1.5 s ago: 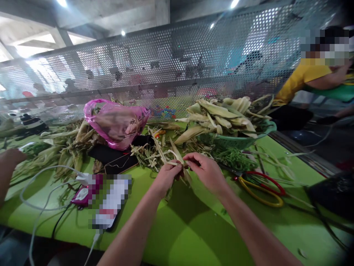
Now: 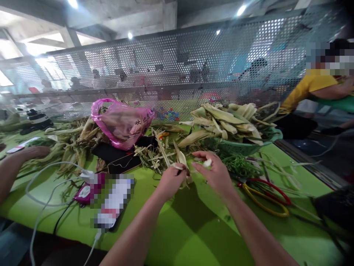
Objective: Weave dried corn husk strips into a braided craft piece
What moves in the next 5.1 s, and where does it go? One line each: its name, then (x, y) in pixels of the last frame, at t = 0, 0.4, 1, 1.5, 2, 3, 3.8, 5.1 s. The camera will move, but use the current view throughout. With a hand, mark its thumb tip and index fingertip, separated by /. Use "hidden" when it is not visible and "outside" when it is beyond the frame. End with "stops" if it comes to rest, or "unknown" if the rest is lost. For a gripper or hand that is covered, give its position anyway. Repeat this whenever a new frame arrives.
left hand: (187, 170)/(189, 176) (193, 179)/(194, 184) (179, 159)/(178, 165) (184, 173)/(184, 176) (185, 169)/(184, 168) (190, 167)/(188, 170) (181, 162)/(178, 169) (189, 172)/(191, 176)
right hand: (192, 163)/(194, 158) (190, 164)/(193, 167) (179, 172)/(186, 179) (183, 172)/(180, 170) (192, 167)/(186, 165) (191, 165)/(192, 165) (187, 164)/(187, 163) (190, 167)/(186, 165)

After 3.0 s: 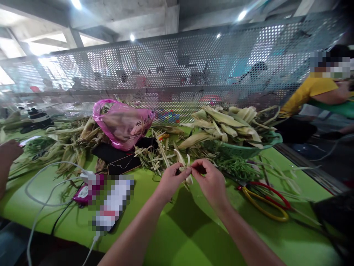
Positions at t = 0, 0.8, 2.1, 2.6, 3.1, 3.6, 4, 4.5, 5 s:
left hand: (191, 169)/(188, 172) (181, 164)/(178, 171) (190, 174)/(191, 178) (190, 175)/(184, 173) (190, 175)/(184, 172) (189, 177)/(183, 175) (187, 179)/(184, 177) (190, 173)/(181, 172) (193, 176)/(183, 176)
right hand: (191, 167)/(193, 168) (188, 167)/(187, 165) (190, 170)/(186, 168) (191, 171)/(188, 171) (193, 170)/(190, 172) (192, 173)/(188, 174) (191, 174)/(186, 172) (193, 169)/(190, 166) (191, 172)/(188, 173)

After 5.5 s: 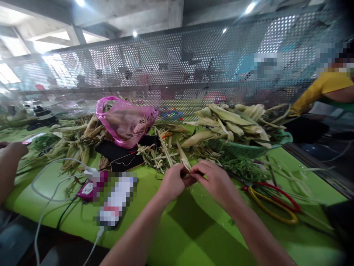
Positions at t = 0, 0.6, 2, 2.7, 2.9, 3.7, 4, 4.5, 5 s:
braided corn husk piece: (187, 168) (180, 164) (185, 165) (190, 168) (191, 171) (193, 174) (198, 178) (192, 170) (189, 167)
left hand: (197, 179)/(187, 178) (183, 160)/(177, 163) (187, 163)/(184, 167) (191, 166)/(190, 174) (195, 168)/(193, 179) (202, 184)/(208, 190) (210, 192)/(212, 200) (196, 169)/(197, 176) (190, 165)/(193, 167)
right hand: (194, 173)/(192, 175) (182, 174)/(180, 174) (192, 167)/(191, 164) (195, 164)/(193, 166) (199, 163)/(199, 166) (192, 170)/(194, 174) (198, 165)/(202, 169) (198, 165)/(197, 167) (195, 165)/(194, 169)

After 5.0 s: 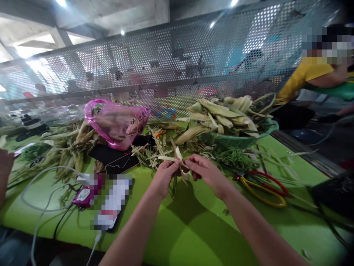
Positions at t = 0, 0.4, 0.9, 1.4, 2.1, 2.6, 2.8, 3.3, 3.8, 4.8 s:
left hand: (182, 161)/(185, 162) (181, 160)/(183, 162) (177, 158)/(182, 158) (180, 160)/(181, 161) (179, 158)/(179, 162) (183, 161)/(179, 171) (184, 161)/(180, 169) (188, 165)/(188, 170) (192, 166)/(191, 171) (181, 160)/(182, 160)
right hand: (186, 161)/(186, 164) (184, 162)/(188, 166) (187, 160)/(189, 159) (181, 165)/(184, 171) (184, 163)/(183, 162) (185, 163)/(186, 165) (187, 161)/(188, 165) (187, 163)/(184, 162) (188, 161)/(190, 162) (191, 155)/(193, 156)

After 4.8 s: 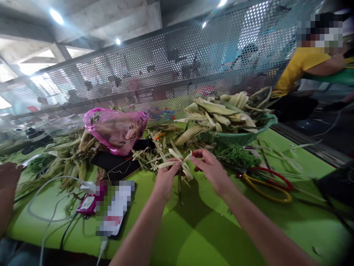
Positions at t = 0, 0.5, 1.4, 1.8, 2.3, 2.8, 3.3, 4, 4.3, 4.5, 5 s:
left hand: (181, 162)/(182, 161) (183, 162)/(183, 170) (177, 159)/(176, 166) (182, 162)/(180, 168) (184, 166)/(184, 172) (181, 164)/(179, 170) (179, 161)/(179, 167) (178, 160)/(176, 167) (184, 162)/(185, 167) (186, 163)/(187, 169) (176, 160)/(175, 166)
right hand: (190, 156)/(192, 156) (186, 161)/(186, 165) (178, 169)/(182, 176) (185, 162)/(183, 164) (185, 164)/(189, 168) (186, 166)/(186, 166) (184, 167)/(184, 169) (183, 169)/(177, 167) (185, 163)/(186, 164) (187, 162)/(189, 164) (182, 166)/(181, 166)

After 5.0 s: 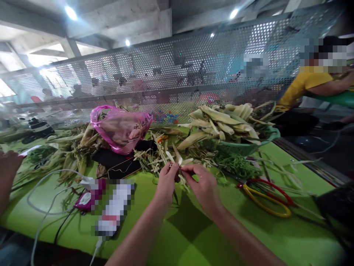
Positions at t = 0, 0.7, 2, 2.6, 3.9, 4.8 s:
left hand: (179, 163)/(177, 169) (183, 167)/(180, 173) (184, 173)/(184, 175) (186, 175)/(179, 169) (187, 173)/(184, 171) (186, 169)/(180, 172)
right hand: (184, 171)/(183, 170) (187, 173)/(181, 172) (188, 171)/(188, 170) (189, 170)/(188, 174) (193, 169)/(192, 172) (189, 170)/(192, 162)

